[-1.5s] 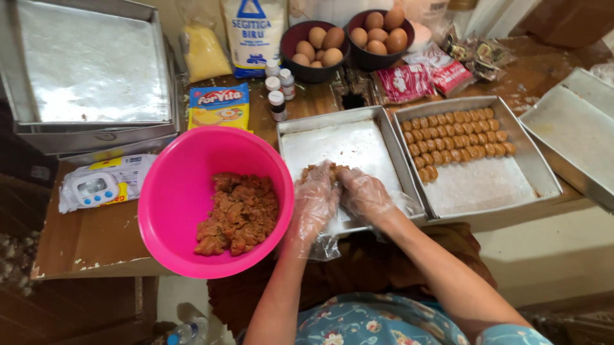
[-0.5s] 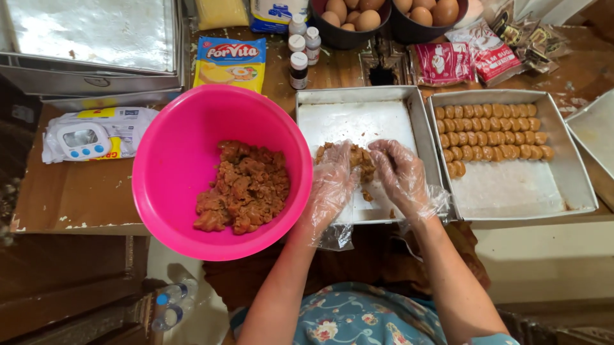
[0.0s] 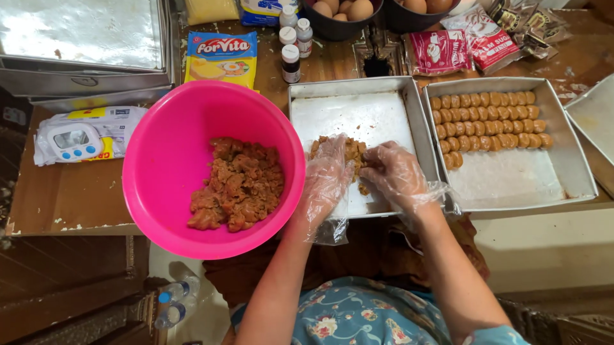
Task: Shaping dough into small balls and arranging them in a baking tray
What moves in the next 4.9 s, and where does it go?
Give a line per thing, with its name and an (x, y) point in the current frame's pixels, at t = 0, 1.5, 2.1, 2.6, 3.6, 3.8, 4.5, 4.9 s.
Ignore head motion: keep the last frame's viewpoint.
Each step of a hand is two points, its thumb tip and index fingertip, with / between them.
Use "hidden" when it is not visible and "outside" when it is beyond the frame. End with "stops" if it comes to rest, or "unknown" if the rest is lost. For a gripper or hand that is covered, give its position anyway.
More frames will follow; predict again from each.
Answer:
small brown dough ball: hidden hidden hidden hidden (371, 154) (365, 161) (364, 166) hidden
left hand: (346, 166)/(338, 141) (344, 173)/(339, 142) (349, 176)/(342, 143) (351, 169)/(342, 134) (362, 172)/(370, 148) (360, 172)/(370, 148) (361, 175)/(356, 166) (353, 164)/(347, 169)
right hand: (361, 174)/(363, 158) (387, 146)/(384, 129) (408, 133)/(412, 111) (351, 135)/(345, 132) (374, 155)/(371, 139) (356, 179)/(357, 147) (361, 172)/(358, 159) (373, 157)/(371, 136)

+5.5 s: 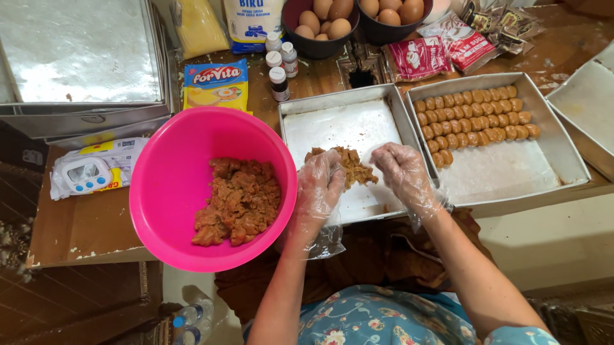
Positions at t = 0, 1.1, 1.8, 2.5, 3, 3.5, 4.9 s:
left hand: (341, 171)/(339, 159) (341, 171)/(341, 159) (341, 170)/(341, 161) (343, 170)/(343, 166) (351, 179)/(354, 177) (328, 132)/(390, 118) (290, 115)/(348, 139)
right hand: (374, 151)/(369, 161) (379, 150)/(370, 141) (388, 146)/(394, 140) (387, 145)/(381, 137) (404, 167)/(394, 138) (385, 209)/(373, 145) (339, 267)/(337, 166)

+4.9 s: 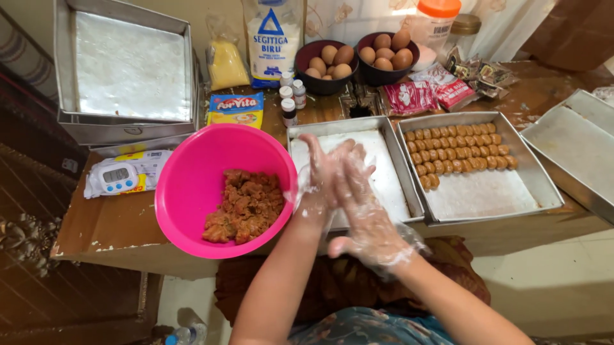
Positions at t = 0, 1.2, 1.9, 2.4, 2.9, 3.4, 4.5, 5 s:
left hand: (296, 131)/(343, 153) (370, 161)/(382, 160) (368, 175)/(369, 173) (372, 182)/(372, 183) (351, 162)/(355, 162) (347, 169)/(350, 176) (345, 175)/(361, 169) (351, 176)/(365, 173)
right hand: (329, 258)/(332, 172) (365, 192)/(368, 171) (363, 184)/(366, 180) (362, 186)/(367, 185) (382, 171)/(379, 174) (372, 179)/(371, 172) (381, 176)/(376, 191) (391, 172)/(379, 190)

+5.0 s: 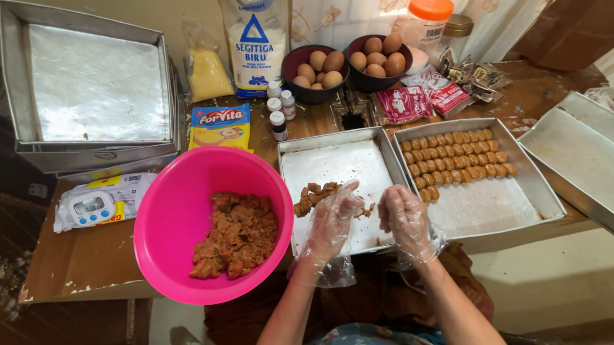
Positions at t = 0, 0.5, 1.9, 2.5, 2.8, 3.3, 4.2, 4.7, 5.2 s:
small brown dough ball: hidden hidden (401, 205) (390, 207) (384, 208) (373, 209) (377, 223) (381, 223) (385, 222)
left hand: (350, 198)/(363, 188) (351, 201)/(359, 186) (348, 197)/(361, 188) (349, 198)/(359, 188) (348, 196)/(364, 200) (310, 184)/(355, 175) (356, 200)/(394, 178) (406, 255)/(373, 198) (330, 186)/(411, 170)
right hand: (391, 188)/(378, 206) (388, 187)/(382, 185) (382, 190)/(381, 203) (396, 192)/(388, 202) (408, 184)/(390, 194) (380, 244)/(365, 173) (368, 273)/(367, 182) (361, 279)/(362, 196) (374, 241)/(393, 184)

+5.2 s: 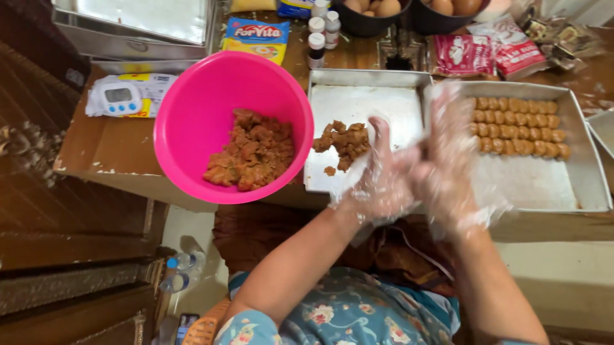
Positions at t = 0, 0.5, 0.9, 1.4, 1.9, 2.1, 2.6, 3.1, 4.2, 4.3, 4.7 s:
small brown dough ball: (408, 173) (413, 174) (418, 174) (411, 171) (415, 180) (407, 171) hidden hidden hidden (477, 160) (477, 160)
left hand: (364, 115)/(457, 119) (360, 131)/(432, 141) (378, 133)/(418, 138) (446, 175)/(438, 163) (414, 155)/(428, 165) (406, 157)/(417, 155) (417, 166)/(416, 154) (409, 165)/(404, 142) (375, 128)/(364, 105) (375, 135)/(367, 112) (370, 143)/(368, 119)
right hand: (393, 188)/(431, 133) (468, 171)/(443, 109) (406, 181)/(420, 159) (411, 186)/(425, 162) (402, 182)/(413, 163) (404, 185)/(423, 145) (409, 184)/(416, 165) (486, 163)/(492, 163) (462, 134)/(464, 126) (407, 147)/(414, 134) (368, 163)/(377, 159)

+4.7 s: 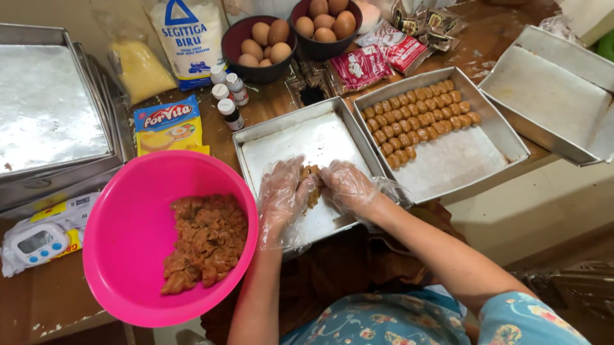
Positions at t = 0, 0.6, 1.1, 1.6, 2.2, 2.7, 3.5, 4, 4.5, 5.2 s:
small brown dough ball: hidden hidden hidden hidden hidden (354, 165) (339, 175) (344, 170) (349, 163) hidden
right hand: (320, 192)/(326, 186) (332, 166)/(322, 157) (322, 175)/(319, 166) (324, 165)/(324, 162) (333, 164)/(328, 146) (354, 164)/(349, 151) (335, 177)/(336, 168) (328, 197)/(331, 189) (349, 161)/(345, 151) (328, 159)/(335, 179)

